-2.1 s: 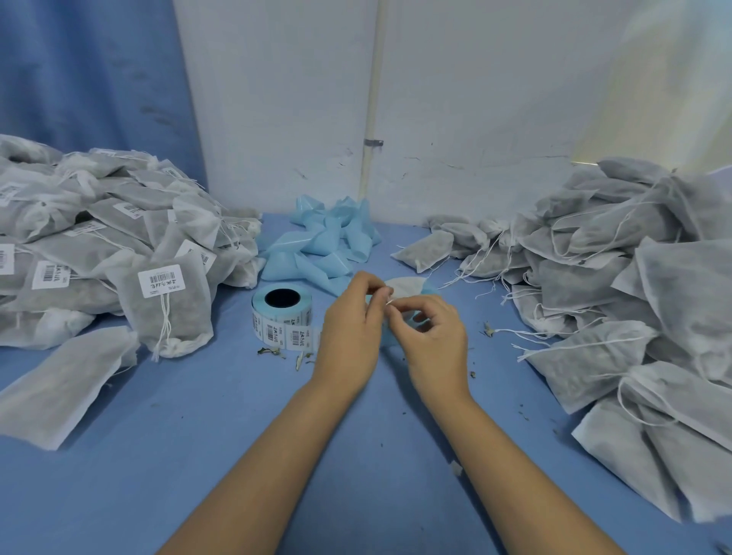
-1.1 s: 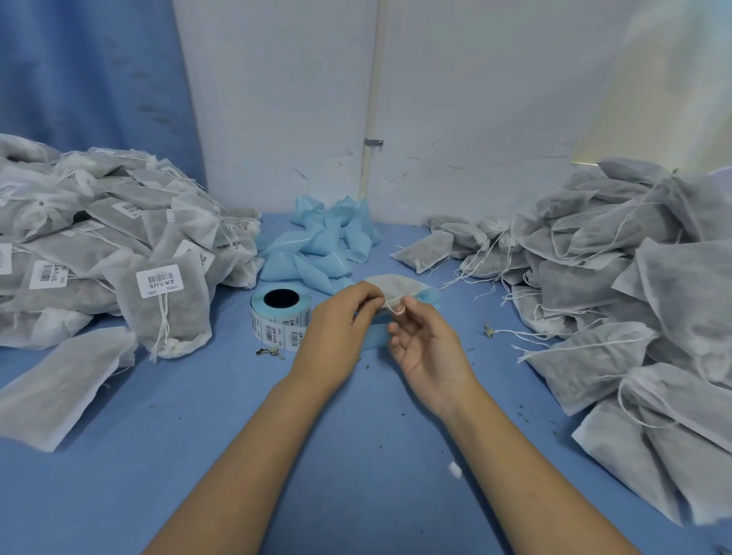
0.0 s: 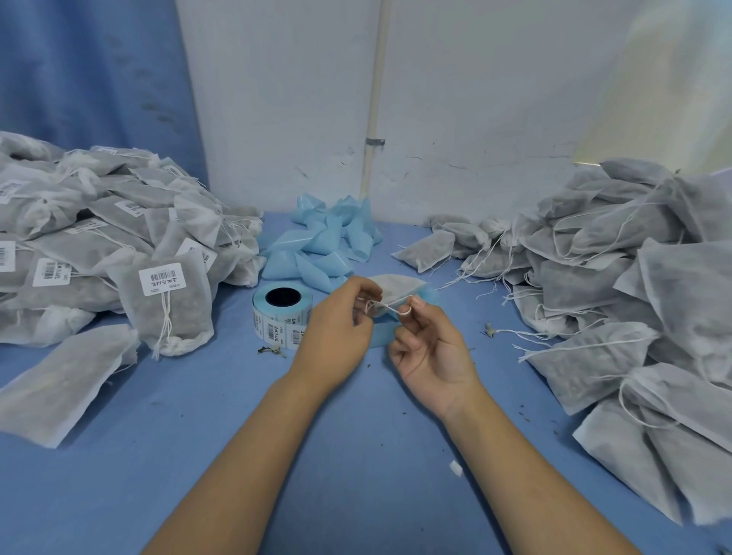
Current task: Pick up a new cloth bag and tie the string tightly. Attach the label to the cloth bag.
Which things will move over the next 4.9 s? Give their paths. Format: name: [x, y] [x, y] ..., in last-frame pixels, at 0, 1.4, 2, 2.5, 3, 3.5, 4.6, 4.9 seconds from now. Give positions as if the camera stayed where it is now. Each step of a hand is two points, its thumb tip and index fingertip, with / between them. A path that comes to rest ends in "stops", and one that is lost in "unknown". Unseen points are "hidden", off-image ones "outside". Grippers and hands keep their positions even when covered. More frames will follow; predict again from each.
white drawstring cloth bag: [395, 288] [377, 273] [359, 280] [361, 334] [352, 356] [353, 357] [360, 318] [352, 304]
white barcode label: hidden hidden hidden hidden [383, 305] hidden [399, 305] [369, 316]
left hand: [359, 319]/[383, 296] [360, 270]/[359, 222] [357, 260]/[349, 258] [359, 311]/[357, 319] [352, 339]/[355, 335] [353, 341]/[351, 347] [362, 301]/[360, 274] [358, 300]/[360, 269]
right hand: [408, 303]/[409, 301] [390, 290]/[391, 293] [378, 330]/[384, 319] [391, 326]/[384, 312] [405, 316]/[405, 300] [382, 317]/[380, 313] [407, 307]/[418, 289] [378, 322]/[381, 310]

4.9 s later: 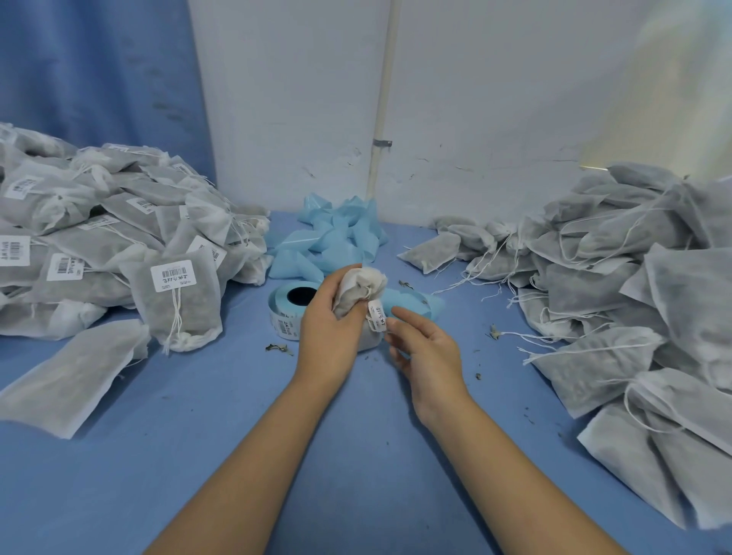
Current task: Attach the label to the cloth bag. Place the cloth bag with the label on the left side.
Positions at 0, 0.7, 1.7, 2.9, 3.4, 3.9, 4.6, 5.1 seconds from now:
white drawstring cloth bag: [360, 303] [355, 279] [371, 300] [384, 298] [208, 150] [144, 190] stops
white drawstring cloth bag: [432, 252] [432, 252] [432, 252] [432, 252] [432, 252] [432, 252] [429, 248] [414, 230]
white barcode label: [376, 316] [394, 305] [377, 326] [389, 309] [276, 246] [139, 170] stops
left hand: [365, 299]/[368, 269] [365, 278]/[356, 254] [375, 275]/[364, 268] [391, 295]/[383, 318] [316, 223]/[297, 207] [374, 245]/[394, 237] [389, 248]/[405, 239] [406, 286]/[414, 292]
right hand: [385, 322]/[387, 310] [390, 309]/[387, 311] [381, 312]/[379, 305] [398, 299]/[391, 310] [395, 314]/[396, 310] [452, 273]/[447, 258] [428, 265]/[430, 265] [444, 250]/[428, 238]

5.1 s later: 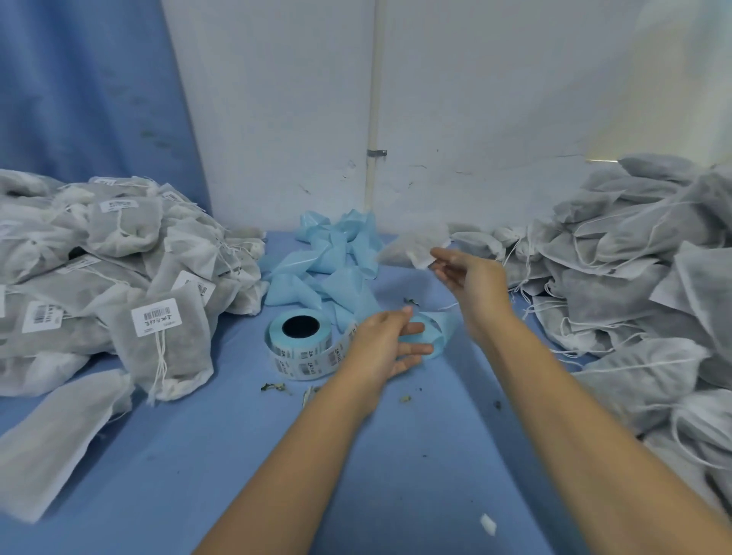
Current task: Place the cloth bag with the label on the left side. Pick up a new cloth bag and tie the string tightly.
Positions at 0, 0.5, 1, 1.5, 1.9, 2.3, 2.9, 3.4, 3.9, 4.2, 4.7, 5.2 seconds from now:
white drawstring cloth bag: [414, 248] [382, 331] [459, 310] [411, 322] [414, 313] [431, 313] [426, 312] [403, 315] [382, 319] [393, 325] [398, 322] [393, 326]
left hand: [410, 309]/[420, 314] [367, 322]/[381, 332] [395, 347]/[413, 348] [388, 348]/[403, 360] [393, 364]/[412, 346] [403, 376]/[423, 341] [390, 350]/[393, 360] [401, 352]/[403, 356] [404, 350]/[421, 339] [413, 352]/[421, 364] [397, 341]/[409, 346] [393, 341]/[402, 350]
right hand: [450, 265]/[431, 253] [424, 354]/[412, 302] [432, 324]/[421, 338] [426, 335]/[425, 345] [396, 352]/[391, 364] [420, 345]/[416, 342] [419, 337]/[414, 342] [426, 347]/[429, 370] [418, 346]/[399, 321] [426, 336]/[426, 324] [399, 356]/[397, 359] [412, 344]/[410, 334]

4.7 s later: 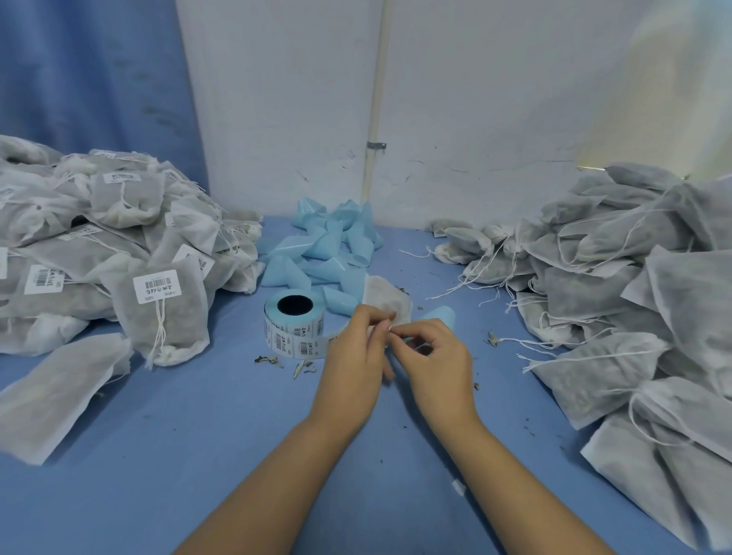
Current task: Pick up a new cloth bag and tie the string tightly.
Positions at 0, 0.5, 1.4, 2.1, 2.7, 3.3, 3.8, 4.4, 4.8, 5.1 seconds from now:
left hand: [386, 321]/[397, 325] [382, 321]/[390, 329] [387, 323]/[399, 328] [390, 322]/[399, 329] [385, 320]/[392, 327] [373, 341]/[399, 315] [387, 322]/[391, 320] [383, 332]/[390, 341] [377, 330]/[383, 339] [382, 318]/[377, 326]
right hand: [387, 336]/[385, 338] [400, 325]/[399, 315] [387, 334]/[389, 335] [406, 329]/[395, 329] [407, 327]/[409, 330] [420, 320]/[424, 325] stops

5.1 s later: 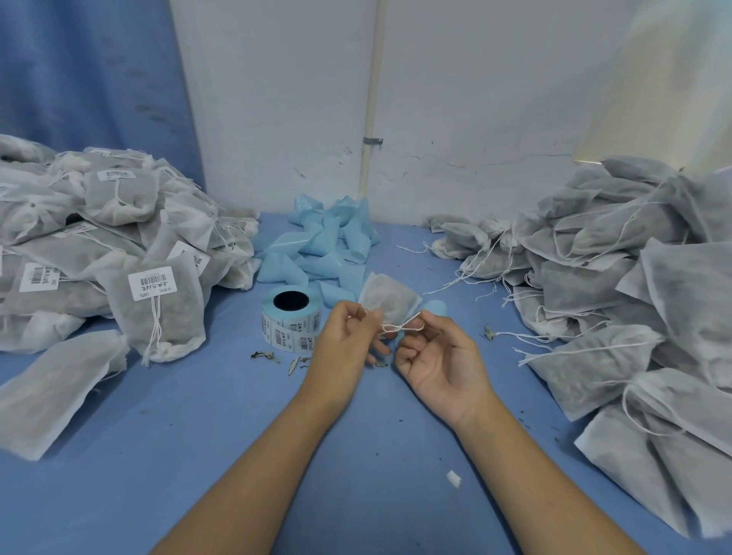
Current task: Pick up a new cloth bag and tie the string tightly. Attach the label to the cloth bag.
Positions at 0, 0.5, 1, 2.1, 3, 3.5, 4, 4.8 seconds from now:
white drawstring cloth bag: [389, 299] [392, 298] [396, 296] [378, 276] [382, 283] [363, 274] [356, 307] [356, 368]
left hand: [378, 312]/[373, 321] [381, 317]/[384, 321] [380, 332]/[386, 333] [343, 282]/[357, 252] [389, 288]/[363, 249] [352, 258]/[342, 256] [345, 284]/[351, 266] [351, 345]/[358, 344]
right hand: [415, 314]/[418, 321] [412, 313]/[413, 319] [410, 314]/[412, 319] [382, 305]/[382, 305] [398, 301]/[395, 313] [382, 315]/[393, 305] [365, 337]/[357, 319] [385, 329]/[385, 313]

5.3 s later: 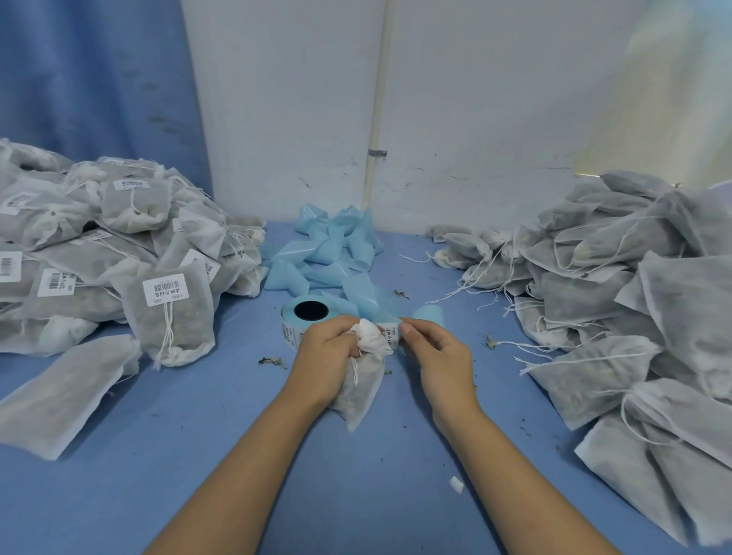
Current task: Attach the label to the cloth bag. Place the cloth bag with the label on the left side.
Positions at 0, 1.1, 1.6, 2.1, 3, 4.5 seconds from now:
white drawstring cloth bag: [361, 372] [356, 300] [368, 294] [387, 299] [109, 146] hidden
white drawstring cloth bag: [467, 247] [467, 247] [467, 247] [467, 247] [467, 247] [424, 284]
white barcode label: [389, 333] [402, 312] [384, 323] [393, 327] hidden hidden
left hand: [355, 348]/[371, 343] [352, 301]/[349, 261] [364, 293]/[362, 256] [397, 297]/[377, 274] [320, 247]/[313, 250] [393, 298]/[404, 294]
right hand: [401, 326]/[396, 321] [400, 316]/[402, 314] [380, 319]/[375, 326] [391, 319]/[393, 309] [402, 311]/[400, 311] [453, 275]/[435, 277]

